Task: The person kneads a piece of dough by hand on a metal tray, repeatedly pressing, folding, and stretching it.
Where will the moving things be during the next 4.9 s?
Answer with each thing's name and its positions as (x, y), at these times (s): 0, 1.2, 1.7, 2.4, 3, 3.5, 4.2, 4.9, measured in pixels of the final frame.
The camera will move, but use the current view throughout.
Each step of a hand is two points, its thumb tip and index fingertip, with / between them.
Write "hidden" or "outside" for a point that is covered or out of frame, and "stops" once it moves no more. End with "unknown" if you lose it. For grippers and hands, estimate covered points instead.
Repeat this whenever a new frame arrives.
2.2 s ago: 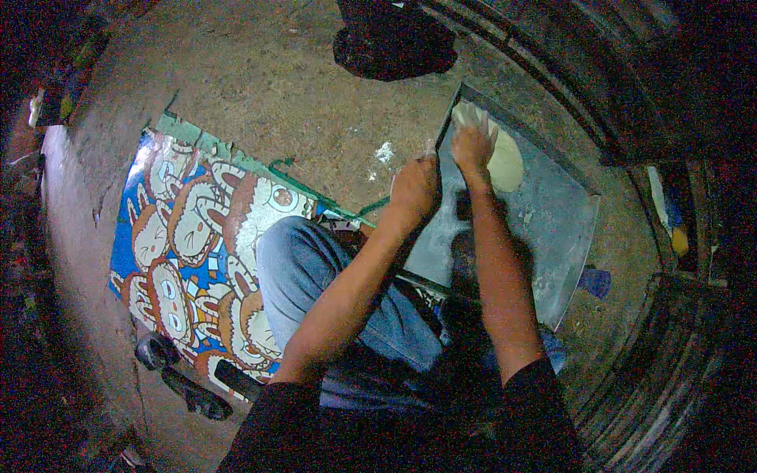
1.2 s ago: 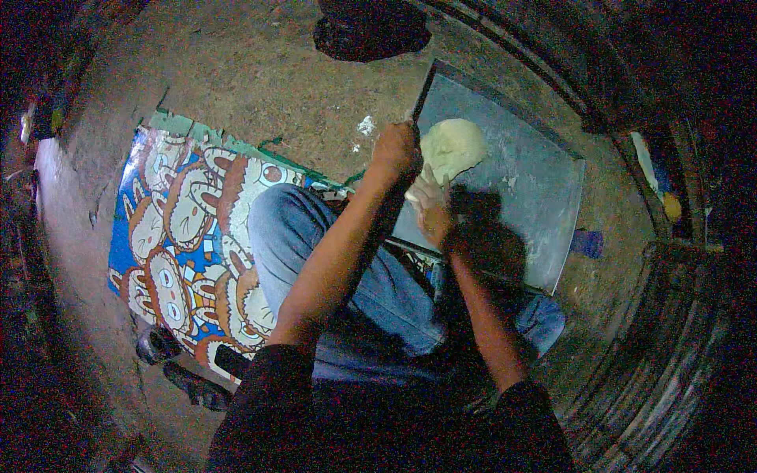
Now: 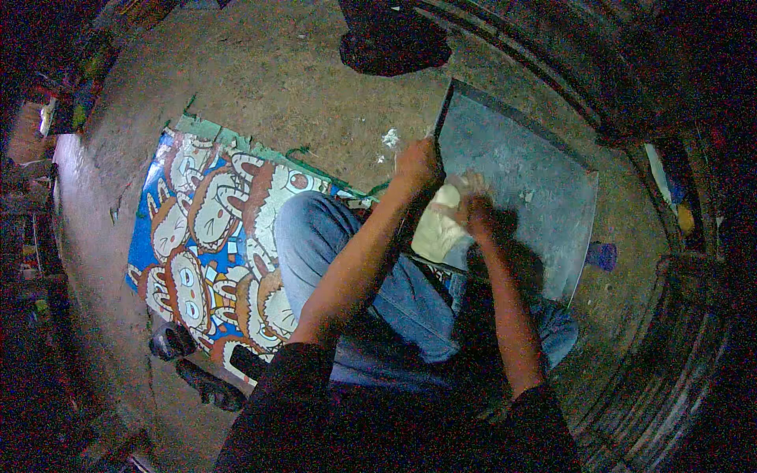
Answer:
pale lump of dough: (440, 223) (516, 256) (542, 259) (563, 215) (564, 176) (482, 207) (468, 226) (550, 165)
left hand: (434, 159)/(429, 152) (414, 152)/(410, 144) (420, 160)/(422, 145) (409, 161)/(414, 142) (416, 169)/(416, 148) (415, 163)/(419, 140) (410, 161)/(415, 135) (409, 166)/(411, 142)
right hand: (435, 209)/(452, 176) (524, 258)/(540, 247) (531, 279)/(564, 260) (549, 218)/(567, 224) (552, 189)/(569, 181) (469, 241)/(477, 213) (465, 252)/(463, 223) (546, 184)/(563, 173)

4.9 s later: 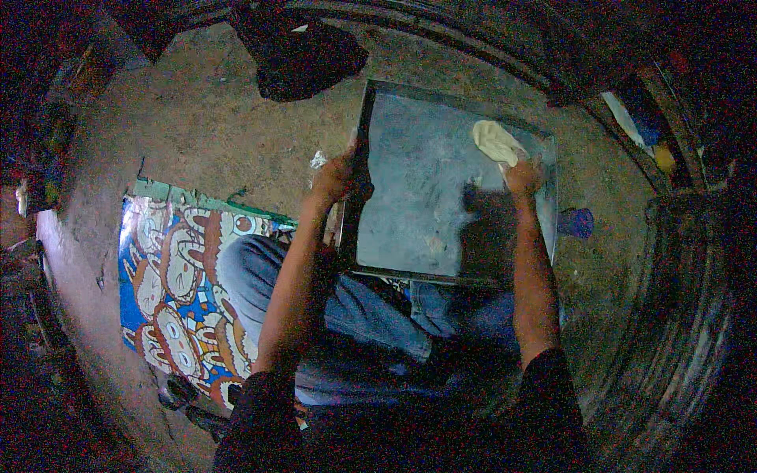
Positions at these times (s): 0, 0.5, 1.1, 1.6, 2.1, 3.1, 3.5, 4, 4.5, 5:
pale lump of dough: (499, 144) (491, 209) (471, 210) (491, 213) (491, 213) (491, 210) (492, 213) (490, 214) (490, 216) (491, 221)
right hand: (504, 164)/(521, 147) (488, 238)/(494, 219) (493, 214)/(490, 207) (422, 242)/(422, 234) (361, 256)/(360, 241) (494, 205)/(515, 183) (501, 201)/(504, 188) (478, 205)/(492, 187) (473, 170)/(491, 156) (487, 198)/(495, 188)

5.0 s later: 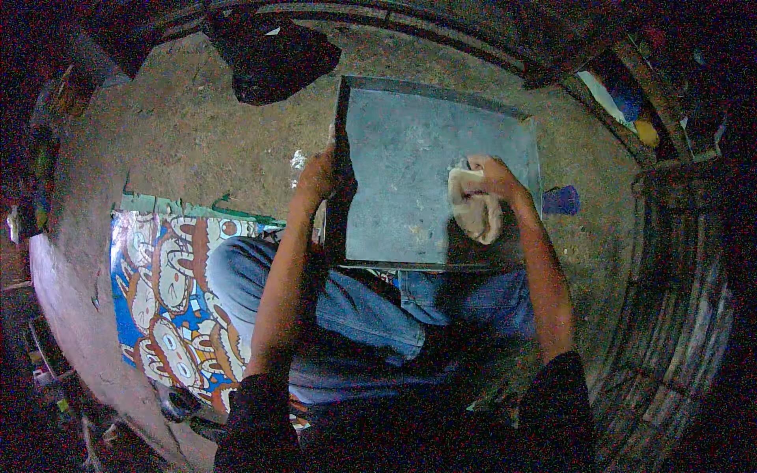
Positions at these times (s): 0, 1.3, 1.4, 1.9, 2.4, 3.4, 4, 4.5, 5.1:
pale lump of dough: (474, 205) (479, 231) (484, 234) (475, 232) (443, 225) (453, 229) (440, 225) (441, 226) (447, 229)
left hand: (340, 172)/(334, 149) (342, 170)/(343, 135) (346, 177)/(351, 140) (384, 208)/(386, 186) (412, 212)/(421, 194) (416, 223)/(413, 215) (398, 214)/(393, 214) (395, 213)/(392, 213) (405, 221)/(401, 218)
right hand: (469, 182)/(476, 171) (472, 242)/(482, 207) (475, 247)/(486, 210) (469, 237)/(477, 211) (445, 213)/(443, 197) (459, 228)/(474, 211) (437, 228)/(457, 213) (444, 227)/(459, 211) (453, 231)/(464, 212)

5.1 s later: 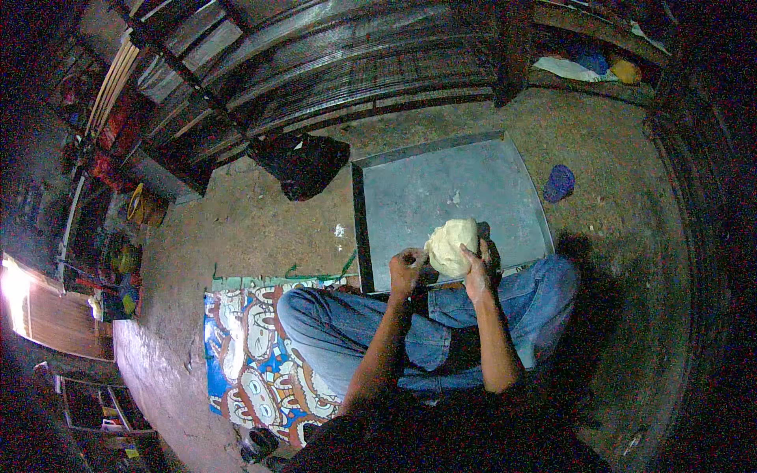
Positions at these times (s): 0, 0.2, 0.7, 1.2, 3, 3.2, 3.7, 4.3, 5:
pale lump of dough: (453, 247) (452, 246) (457, 244) (454, 245) (461, 244) (450, 243) (447, 251) (430, 244) (443, 258)
left hand: (425, 254)/(424, 254) (421, 252)/(422, 253) (419, 246)/(424, 249) (420, 247)/(423, 253) (353, 238)/(349, 227) (348, 239)/(343, 230) (401, 239)/(422, 233) (430, 246)/(419, 237) (424, 252)/(422, 244)
right hand: (463, 248)/(474, 232) (466, 247)/(471, 232) (471, 248)/(476, 236) (463, 253)/(470, 237) (475, 246)/(481, 232) (469, 247)/(476, 232) (466, 251)/(455, 240) (439, 262)/(443, 227) (475, 242)/(460, 241)

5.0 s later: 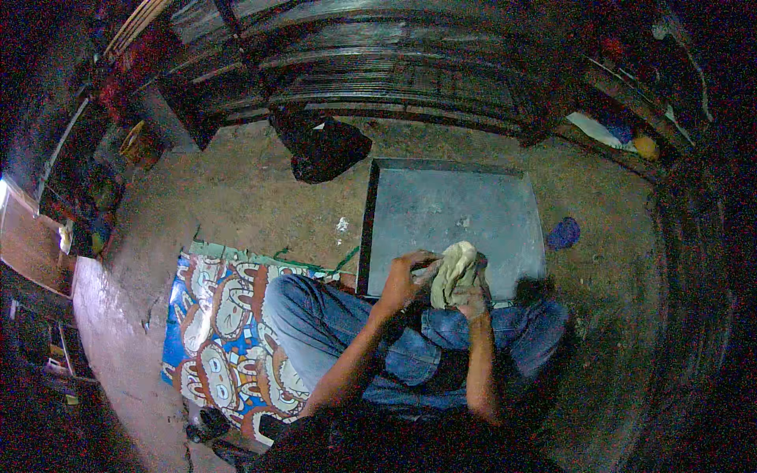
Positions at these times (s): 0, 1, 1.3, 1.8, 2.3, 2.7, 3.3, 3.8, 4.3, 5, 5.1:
pale lump of dough: (455, 274) (460, 273) (462, 272) (459, 273) (450, 268) (463, 267) (484, 267) (467, 264) (452, 256) stops
left hand: (446, 265)/(445, 256) (452, 262)/(446, 263) (452, 258)/(446, 256) (448, 259)/(448, 263) (420, 240)/(419, 238) (355, 227)/(350, 221) (365, 231)/(357, 217) (402, 241)/(398, 228) (451, 251)/(444, 234) (413, 239)/(446, 227) (418, 243)/(451, 236)
right hand: (486, 267)/(472, 262) (481, 271)/(467, 261) (479, 271)/(466, 261) (478, 269)/(465, 260) (481, 275)/(470, 266) (476, 272)/(473, 257) (504, 264)/(491, 253) (481, 275)/(482, 249) (446, 280)/(482, 242) (444, 258)/(457, 230) (440, 253)/(461, 225)

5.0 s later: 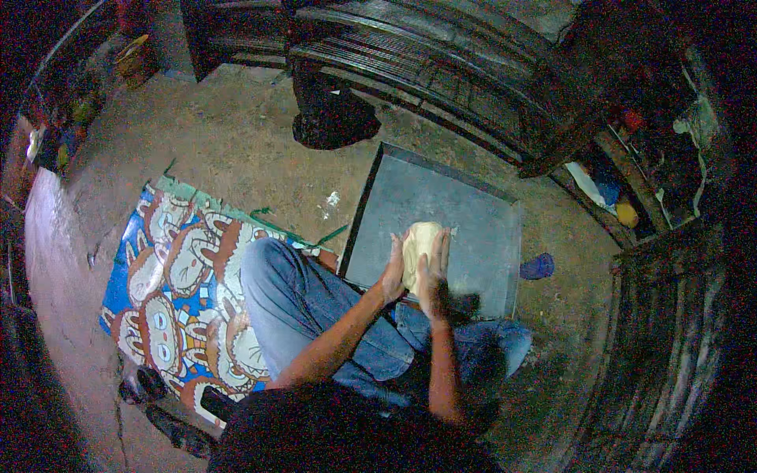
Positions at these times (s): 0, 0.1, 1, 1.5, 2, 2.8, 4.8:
pale lump of dough: (421, 252) (425, 256) (426, 291) (431, 299) (422, 282) (413, 285) (444, 299)
left hand: (392, 234)/(423, 230) (396, 239)/(426, 239) (436, 309)/(414, 235) (389, 247)/(432, 234) (436, 295)/(433, 280) (401, 270)/(423, 282) (425, 316)/(443, 294)
right hand: (420, 260)/(438, 235) (417, 254)/(443, 232) (417, 266)/(429, 263) (426, 274)/(436, 265) (425, 249)/(436, 245) (425, 255)/(419, 248) (477, 281)/(490, 233)

